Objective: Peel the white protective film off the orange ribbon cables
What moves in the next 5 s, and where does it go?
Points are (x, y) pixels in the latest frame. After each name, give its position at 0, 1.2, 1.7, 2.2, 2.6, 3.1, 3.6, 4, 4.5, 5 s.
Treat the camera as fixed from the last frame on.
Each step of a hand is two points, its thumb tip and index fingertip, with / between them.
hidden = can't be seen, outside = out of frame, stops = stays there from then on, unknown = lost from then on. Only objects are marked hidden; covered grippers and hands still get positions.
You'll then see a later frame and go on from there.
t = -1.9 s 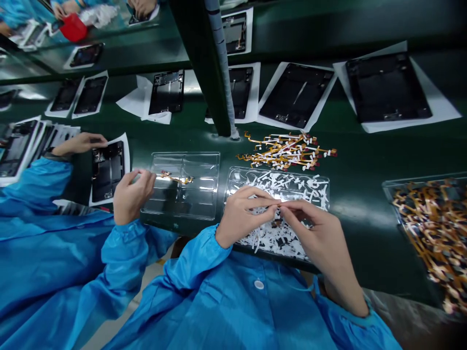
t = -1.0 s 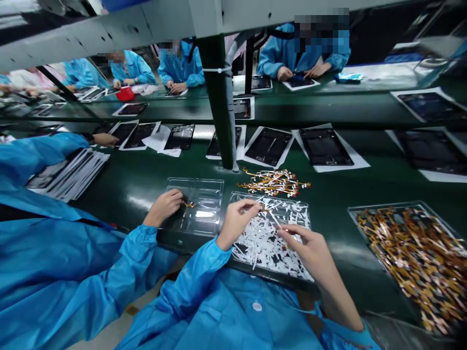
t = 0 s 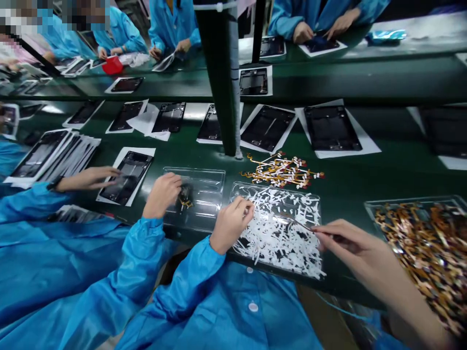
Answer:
orange ribbon cable: (301, 226) (300, 222) (286, 222) (277, 215) (272, 214) (259, 217) (178, 184) stops
orange ribbon cable: hidden hidden hidden hidden hidden hidden hidden hidden (280, 166) (275, 207)
left hand: (255, 208)/(255, 211) (299, 226)/(303, 224) (287, 227)/(286, 225) (273, 215)/(276, 221) (270, 218)/(274, 221) (252, 217)/(254, 222) (167, 191)/(166, 188) (167, 195)/(165, 189) (192, 203)/(197, 200) (268, 215)/(268, 203)
right hand: (316, 237)/(309, 231) (316, 229)/(311, 207) (294, 225)/(296, 227) (284, 232)/(280, 227) (273, 223)/(272, 218) (288, 221)/(297, 230) (282, 179)/(284, 177) (273, 174)/(277, 174) (287, 163)/(290, 164) (279, 206)/(279, 207)

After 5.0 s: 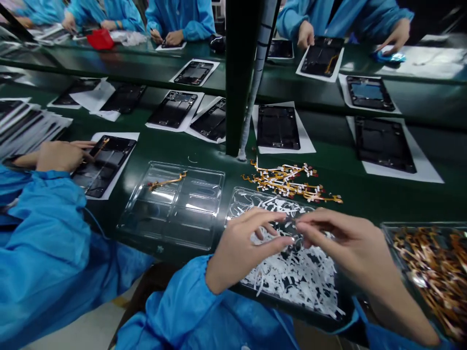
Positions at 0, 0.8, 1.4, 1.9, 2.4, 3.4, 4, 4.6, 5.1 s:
orange ribbon cable: (292, 227) (289, 232) (284, 231) (292, 225) (294, 233) (295, 236) (295, 234) (300, 246) (322, 263)
left hand: (286, 238)/(285, 221) (286, 232)/(290, 229) (270, 225)/(276, 225) (281, 228)/(291, 222) (289, 237)/(292, 232) (286, 235)/(289, 229) (278, 224)/(280, 216) (290, 243)/(292, 246) (329, 275)/(321, 260)
right hand: (299, 226)/(298, 227) (293, 241)/(289, 238) (294, 241)/(291, 241) (301, 239)/(295, 238) (298, 241)/(287, 235) (304, 244)/(298, 243) (305, 250)/(301, 247) (309, 259)/(304, 256) (319, 266)/(309, 222)

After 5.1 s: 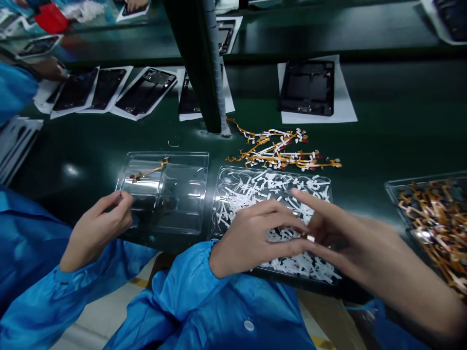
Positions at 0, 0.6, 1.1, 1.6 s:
orange ribbon cable: (306, 235) (290, 213) (286, 214) (283, 215)
left hand: (314, 248)/(306, 232) (288, 223)/(291, 218) (283, 221)/(286, 218) (284, 215)/(279, 221)
right hand: (305, 239)/(292, 194) (303, 227)/(295, 222) (293, 219)/(293, 217) (290, 216)/(293, 221)

